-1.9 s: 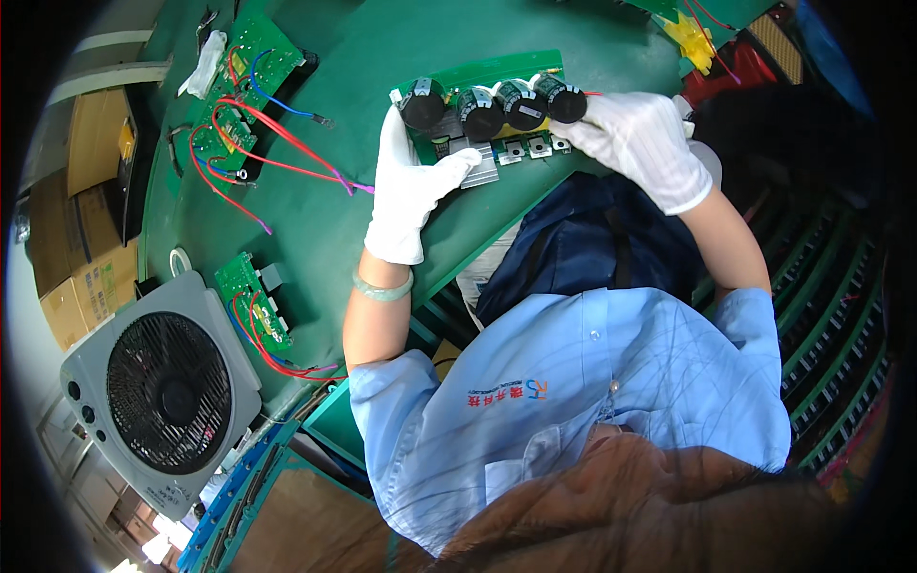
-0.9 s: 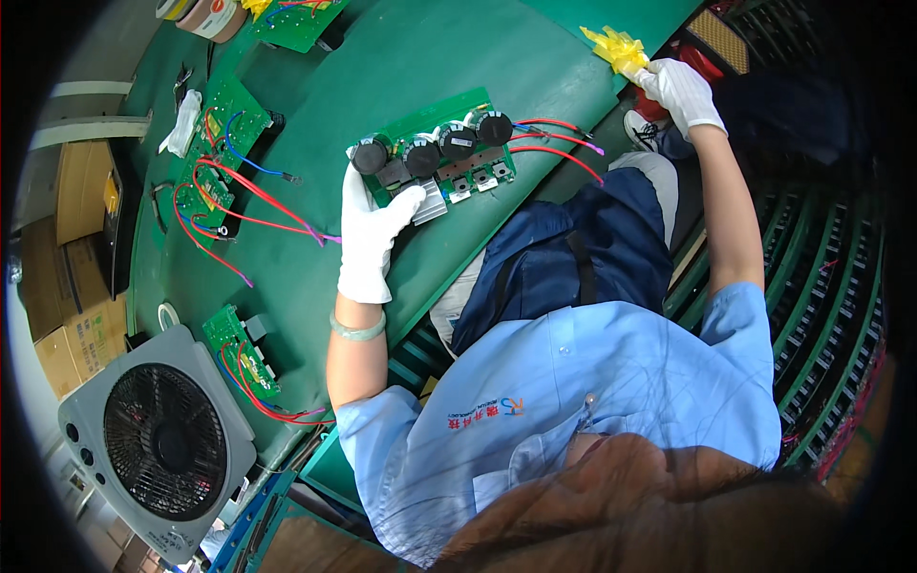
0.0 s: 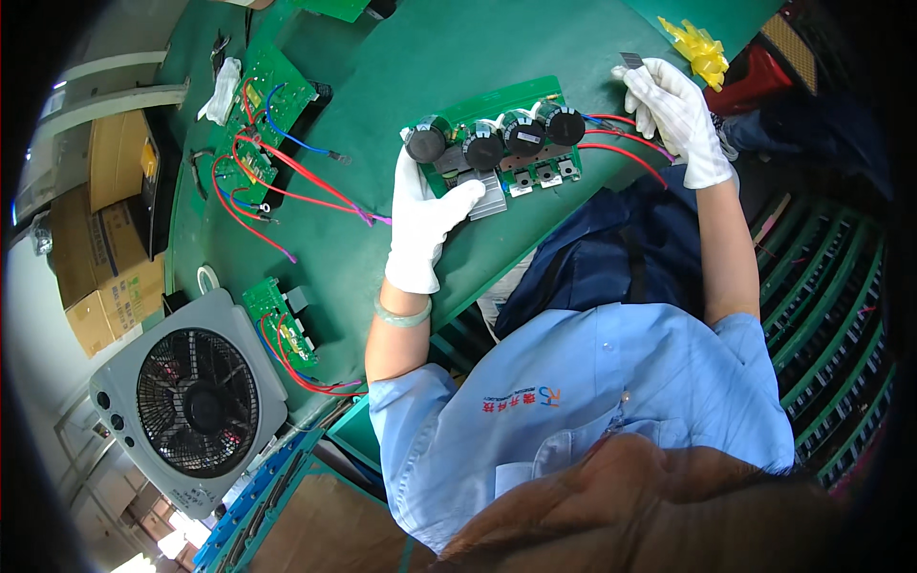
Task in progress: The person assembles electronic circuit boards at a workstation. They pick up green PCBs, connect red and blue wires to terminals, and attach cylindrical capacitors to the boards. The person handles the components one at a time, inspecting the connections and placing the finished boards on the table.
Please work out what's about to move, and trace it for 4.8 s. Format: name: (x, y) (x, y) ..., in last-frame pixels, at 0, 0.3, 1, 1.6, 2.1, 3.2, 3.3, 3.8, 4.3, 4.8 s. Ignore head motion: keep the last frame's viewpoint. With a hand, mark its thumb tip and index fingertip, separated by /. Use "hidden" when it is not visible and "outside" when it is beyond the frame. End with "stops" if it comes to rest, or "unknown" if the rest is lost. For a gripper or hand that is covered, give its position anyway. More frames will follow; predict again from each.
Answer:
green circuit board with four black capacitors and wires: (496, 149) (465, 140) (423, 122) (333, 125) (338, 121) (467, 149) (467, 149) (478, 150) stops
metal blade with tape-wrapped handle: (646, 89) (667, 94) (663, 105) (637, 154) (509, 191) (658, 132) (661, 130) (568, 199) (562, 188) (563, 209)
left hand: (481, 189)/(435, 131) (454, 188)/(396, 131) (454, 177)/(357, 160) (304, 201)/(311, 168) (307, 206)/(314, 166) (433, 172)/(421, 141) (421, 170)/(421, 146) (469, 185)/(422, 152) (463, 179)/(421, 151) (451, 178)/(422, 155)
right hand: (631, 75)/(620, 79) (667, 53)/(642, 50) (653, 57)/(635, 59) (645, 100)/(604, 75) (487, 160)/(481, 141) (617, 112)/(600, 88) (618, 109)/(598, 87) (571, 218)/(583, 195) (572, 204)/(582, 192) (575, 217)/(591, 213)

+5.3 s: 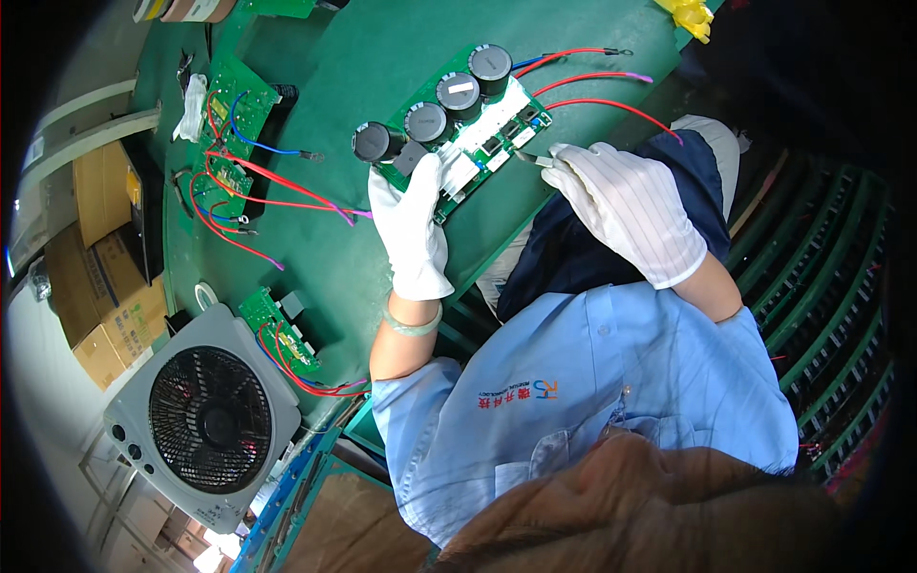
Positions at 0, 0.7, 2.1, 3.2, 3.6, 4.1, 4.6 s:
green circuit board with four black capacitors and wires: (447, 129) (448, 128) (372, 113) (456, 135) (454, 136) (463, 136) (465, 139)
metal blade with tape-wrapped handle: (545, 162) (572, 167) hidden (610, 202) (555, 199) (632, 153) (620, 167)
left hand: (421, 160)/(387, 148) (423, 159)/(389, 143) (338, 194)/(332, 162) (448, 191)/(385, 133) (452, 197)/(385, 132) (453, 179)/(398, 130) (463, 184)/(403, 133)
right hand: (558, 175)/(575, 163) (581, 180)/(596, 170) (649, 170)/(635, 144) (602, 207)/(589, 192) (568, 196)/(563, 180) (585, 163)/(591, 88) (587, 168)/(571, 140)

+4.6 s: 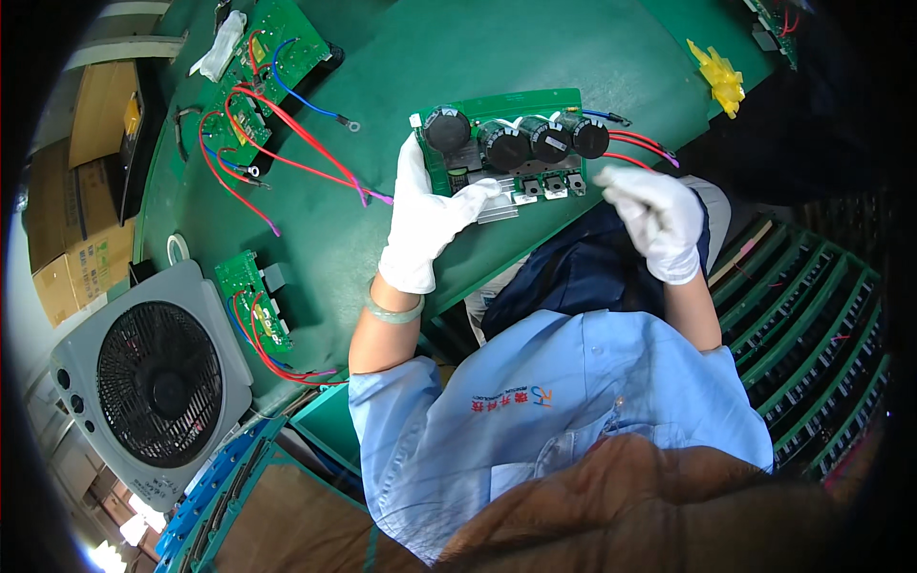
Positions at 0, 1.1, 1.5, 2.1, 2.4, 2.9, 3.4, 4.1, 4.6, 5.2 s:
metal blade with tape-wrapped handle: (642, 209) (550, 158) (569, 151) (666, 111) (667, 114) (670, 115) (683, 140) hidden hidden hidden
left hand: (495, 190)/(443, 126) (483, 171)/(440, 125) (480, 170)/(439, 126) (476, 175)/(439, 127) (478, 179)/(441, 127) (482, 187)/(437, 126) (487, 203)/(437, 128) (488, 200)/(440, 127) (487, 193)/(440, 123) (489, 172)/(443, 126)
right hand: (611, 203)/(605, 175) (541, 176)/(552, 91) (538, 159)/(549, 87) (623, 108)/(591, 87) (622, 109)/(590, 89) (623, 109)/(592, 88) (658, 151)/(632, 116) (608, 197)/(619, 185) (614, 199)/(606, 174) (636, 195)/(635, 164)

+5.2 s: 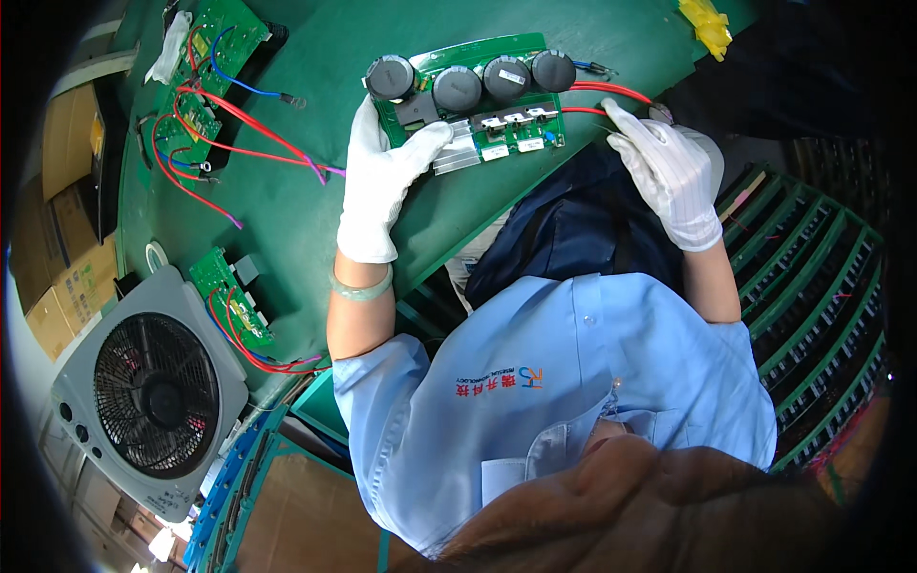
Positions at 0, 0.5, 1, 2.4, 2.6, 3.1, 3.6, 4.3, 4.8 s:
green circuit board with four black capacitors and wires: (470, 103) (465, 103) (463, 99) (457, 98) (453, 96) (454, 99) (454, 98) (460, 101) (462, 100)
metal blade with tape-wrapped handle: hidden (631, 164) (580, 150) (590, 117) (578, 119) (552, 125) (565, 130) (560, 121) (565, 111)
left hand: (449, 131)/(399, 89) (428, 116)/(391, 92) (437, 117)/(407, 87) (405, 118)/(392, 92) (408, 120)/(381, 94) (418, 119)/(389, 91) (415, 116)/(391, 89) (426, 113)/(393, 86) (433, 118)/(394, 84)
right hand: (618, 145)/(614, 111) (608, 164)/(599, 125) (570, 142)/(568, 127) (563, 109)/(555, 94) (551, 123)/(556, 96) (541, 130)/(545, 97) (547, 128)/(545, 97) (556, 129)/(544, 96) (556, 126)/(545, 94)

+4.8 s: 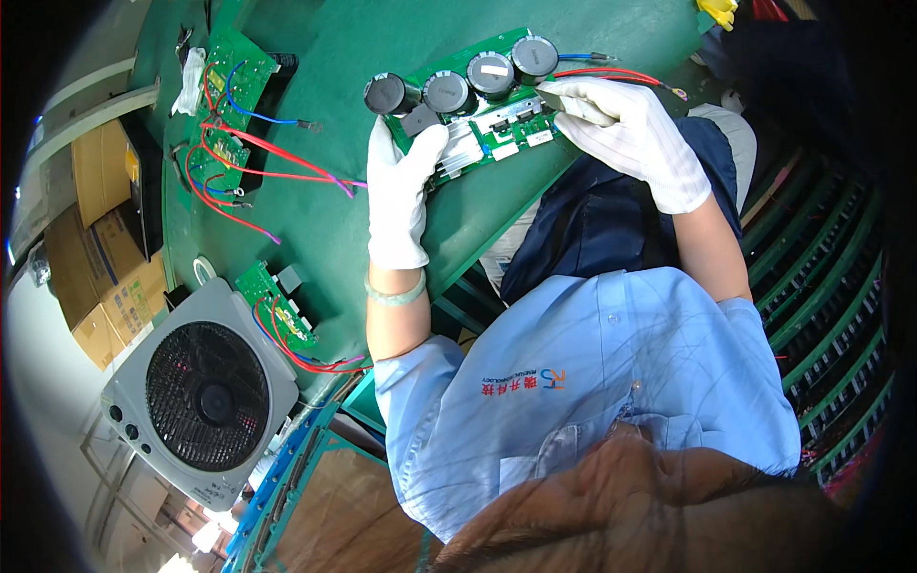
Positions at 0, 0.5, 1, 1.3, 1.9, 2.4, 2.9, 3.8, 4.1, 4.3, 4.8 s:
green circuit board with four black capacitors and wires: (470, 106) (470, 107) (471, 105) (469, 106) (469, 105) (475, 108) (481, 102) (471, 75) stops
metal blade with tape-wrapped handle: (573, 105) (572, 105) (579, 118) (509, 139) (508, 137) (590, 114) (601, 31) stops
left hand: (442, 129)/(404, 98) (444, 130)/(407, 97) (447, 127)/(419, 101) (451, 128)/(417, 101) (451, 130)/(415, 104) (423, 124)/(412, 95) (387, 130)/(413, 96) (377, 139)/(394, 110) (377, 139)/(391, 112) (377, 139)/(389, 114) (375, 135)/(397, 106)
right hand: (566, 121)/(550, 90) (562, 125)/(554, 94) (547, 125)/(550, 75) (514, 145)/(503, 108) (512, 141)/(508, 113) (546, 122)/(543, 74) (572, 35)/(561, 17) stops

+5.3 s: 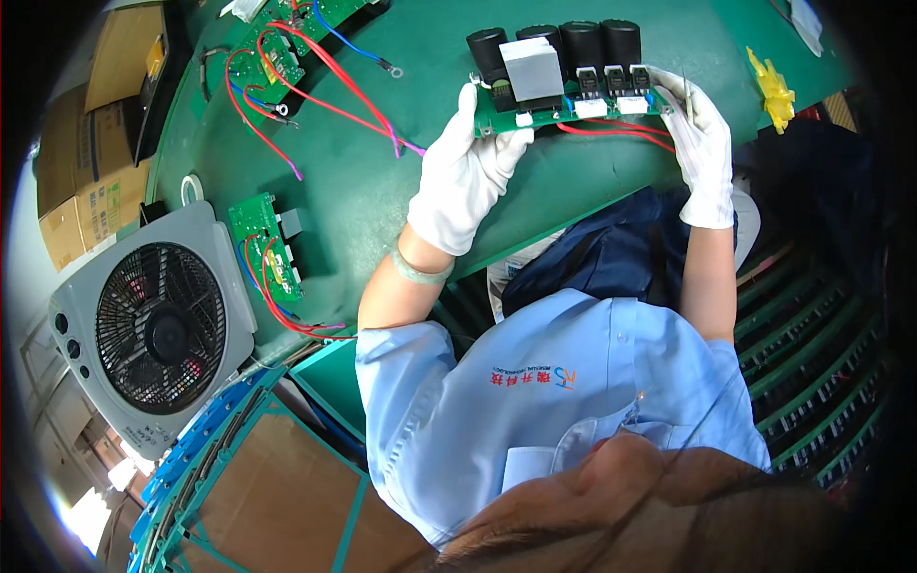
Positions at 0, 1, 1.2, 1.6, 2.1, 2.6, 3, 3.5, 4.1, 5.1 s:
green circuit board with four black capacitors and wires: (562, 83) (564, 84) (564, 83) (562, 81) (560, 107) (556, 109) (555, 109) (563, 120) (581, 175) (586, 150)
metal blade with tape-wrapped handle: (688, 97) (685, 98) (685, 97) (686, 97) (684, 105) (678, 99) (675, 99) (683, 123) (722, 183) hidden
left hand: (459, 92)/(502, 87) (450, 84)/(513, 100) (452, 81)/(507, 98) (455, 85)/(502, 90) (488, 104)/(512, 78) (479, 118)/(474, 85) (481, 123)/(469, 83) (486, 121)/(485, 91) (521, 159)/(542, 141) (493, 103)/(503, 91)
right hand: (659, 93)/(652, 72) (656, 91)/(651, 71) (659, 90)/(651, 71) (657, 88)/(651, 69) (652, 99)/(650, 81) (648, 101)/(649, 79) (650, 102)/(648, 75) (673, 155)/(674, 102) (692, 165)/(705, 149) (745, 227)/(771, 172)

